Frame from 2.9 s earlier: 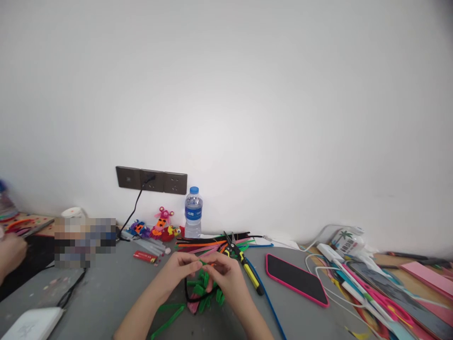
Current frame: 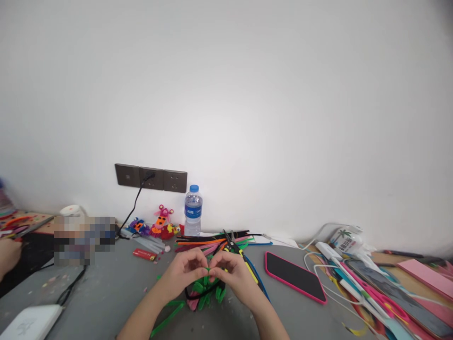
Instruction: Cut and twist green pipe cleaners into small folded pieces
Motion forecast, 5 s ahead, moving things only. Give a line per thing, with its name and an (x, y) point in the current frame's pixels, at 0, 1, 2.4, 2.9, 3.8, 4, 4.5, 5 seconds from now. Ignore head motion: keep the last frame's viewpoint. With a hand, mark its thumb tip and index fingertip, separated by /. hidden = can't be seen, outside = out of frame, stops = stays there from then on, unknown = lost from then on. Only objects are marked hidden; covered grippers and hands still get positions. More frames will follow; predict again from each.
small folded green pipe cleaner: (208, 271) (207, 260) (205, 259) (205, 258) (205, 259) (205, 257) (206, 260) (206, 262)
left hand: (210, 267)/(205, 272) (206, 260)/(203, 264) (204, 259)/(201, 264) (203, 255)/(200, 259) (205, 258)/(203, 264) (204, 258)/(205, 259) (204, 260)/(204, 265) (204, 260)/(203, 267)
right hand: (207, 268)/(210, 272) (209, 261)/(210, 264) (208, 259)/(209, 267) (211, 259)/(208, 261) (209, 259)/(208, 265) (208, 258)/(207, 262) (208, 258)/(208, 266) (208, 258)/(209, 268)

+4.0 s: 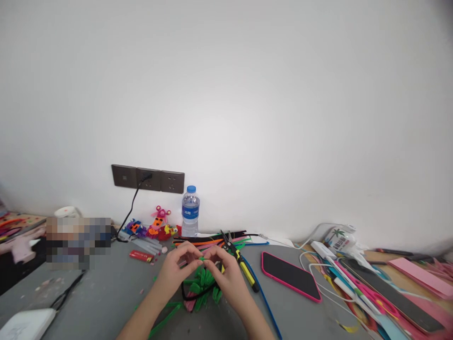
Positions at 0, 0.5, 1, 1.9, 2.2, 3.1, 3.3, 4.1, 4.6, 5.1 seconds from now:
small folded green pipe cleaner: (202, 258) (202, 261) (202, 262) (203, 264) (202, 264) (202, 263) (202, 263) (201, 266) (169, 257) (158, 273)
left hand: (201, 259)/(201, 259) (201, 261)/(200, 266) (201, 261)/(200, 268) (201, 263)/(201, 266) (201, 263)/(200, 269) (201, 264)/(201, 266) (201, 263)/(201, 265) (200, 264)/(199, 267) (169, 256)/(166, 260) (157, 273)/(155, 273)
right hand: (205, 258)/(204, 263) (205, 258)/(205, 266) (205, 259)/(206, 269) (204, 258)/(205, 270) (204, 259)/(205, 270) (205, 258)/(206, 270) (205, 258)/(206, 269) (202, 263)/(203, 273) stops

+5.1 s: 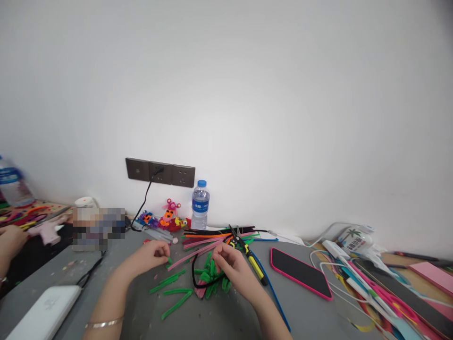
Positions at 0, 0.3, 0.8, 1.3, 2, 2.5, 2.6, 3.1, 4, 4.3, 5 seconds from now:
short green pipe cleaner: (174, 276) (174, 276) (174, 276) (174, 276) (178, 269) (193, 267) (196, 259) (199, 269) (221, 251) (223, 249) (229, 243)
left hand: (169, 261)/(167, 261) (168, 261)/(166, 263) (165, 263)/(168, 265) (167, 278)/(165, 279) (168, 280)/(167, 279) (186, 258)/(176, 259) (188, 256)/(180, 257) (196, 266)/(193, 266) (175, 262)/(177, 262) (172, 263)/(175, 262) (179, 231)/(180, 224)
right hand: (214, 253)/(216, 263) (214, 253)/(216, 264) (214, 253)/(216, 264) (214, 254)/(216, 264) (213, 254)/(217, 265) (211, 254)/(213, 264) (207, 257)/(208, 262) (201, 265)/(197, 265) (214, 250)/(208, 256) (216, 247)/(210, 255) (222, 241)/(218, 248)

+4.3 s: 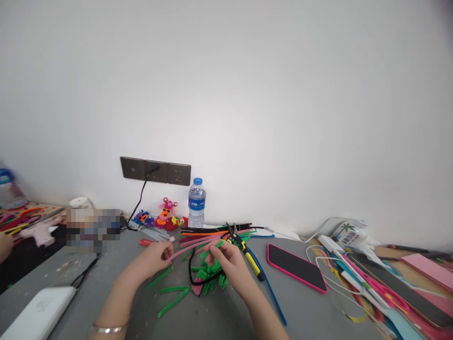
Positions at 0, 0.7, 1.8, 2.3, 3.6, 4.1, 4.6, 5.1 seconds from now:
short green pipe cleaner: (217, 246) (224, 239) (217, 245) (218, 242) (215, 246) (214, 247) stops
left hand: (168, 261)/(171, 261) (175, 230)/(175, 223) (208, 248)/(209, 243) (208, 246)/(206, 245) stops
right hand: (211, 244)/(205, 253) (217, 238)/(214, 245) (213, 246)/(213, 246) (216, 239)/(216, 243) (211, 243)/(213, 247) stops

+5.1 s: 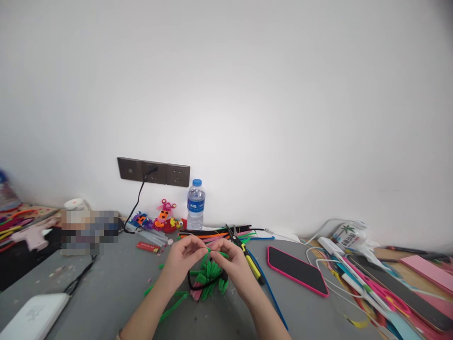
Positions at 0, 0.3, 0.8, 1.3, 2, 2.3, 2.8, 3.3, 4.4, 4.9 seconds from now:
short green pipe cleaner: (212, 251) (213, 253) (214, 255) (214, 260) (214, 269) (214, 268) (214, 271) (214, 271) (212, 249) (209, 251)
left hand: (207, 248)/(205, 250) (207, 250)/(204, 253) (208, 250)/(204, 255) (210, 255)/(204, 259) (211, 264)/(205, 267) (210, 263)/(206, 267) (212, 265)/(206, 267) (214, 268)/(208, 269) (171, 258)/(169, 259) (201, 248)/(201, 256)
right hand: (210, 251)/(212, 254) (210, 252)/(214, 256) (210, 256)/(213, 258) (212, 261)/(213, 262) (213, 270)/(214, 274) (214, 269)/(217, 271) (213, 271)/(215, 276) (214, 274)/(216, 278) (212, 250)/(215, 253) (210, 254)/(213, 255)

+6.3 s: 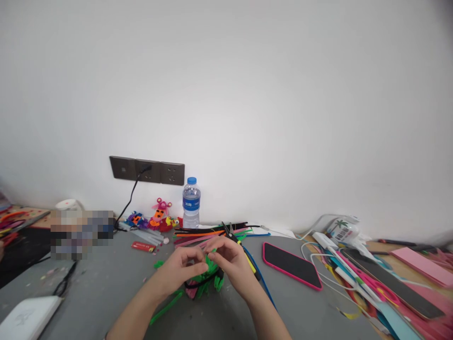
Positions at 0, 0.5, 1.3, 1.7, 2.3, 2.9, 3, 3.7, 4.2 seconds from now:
short green pipe cleaner: (209, 259) (208, 261) (205, 254) (203, 248) (200, 241) (203, 245) (203, 245) (205, 254) (208, 259)
left hand: (211, 262)/(200, 272) (209, 266)/(198, 276) (209, 263)/(206, 263) (205, 249)/(204, 250) (203, 242)/(202, 246) (207, 246)/(203, 260) (207, 246)/(203, 260) (212, 257)/(205, 272) (215, 259)/(208, 274)
right hand: (210, 252)/(209, 253) (207, 255)/(209, 255) (208, 247)/(213, 247) (208, 248)/(216, 252) (209, 253)/(204, 262) (209, 250)/(208, 252) (211, 250)/(209, 252) (205, 257)/(208, 261) (208, 259)/(207, 257)

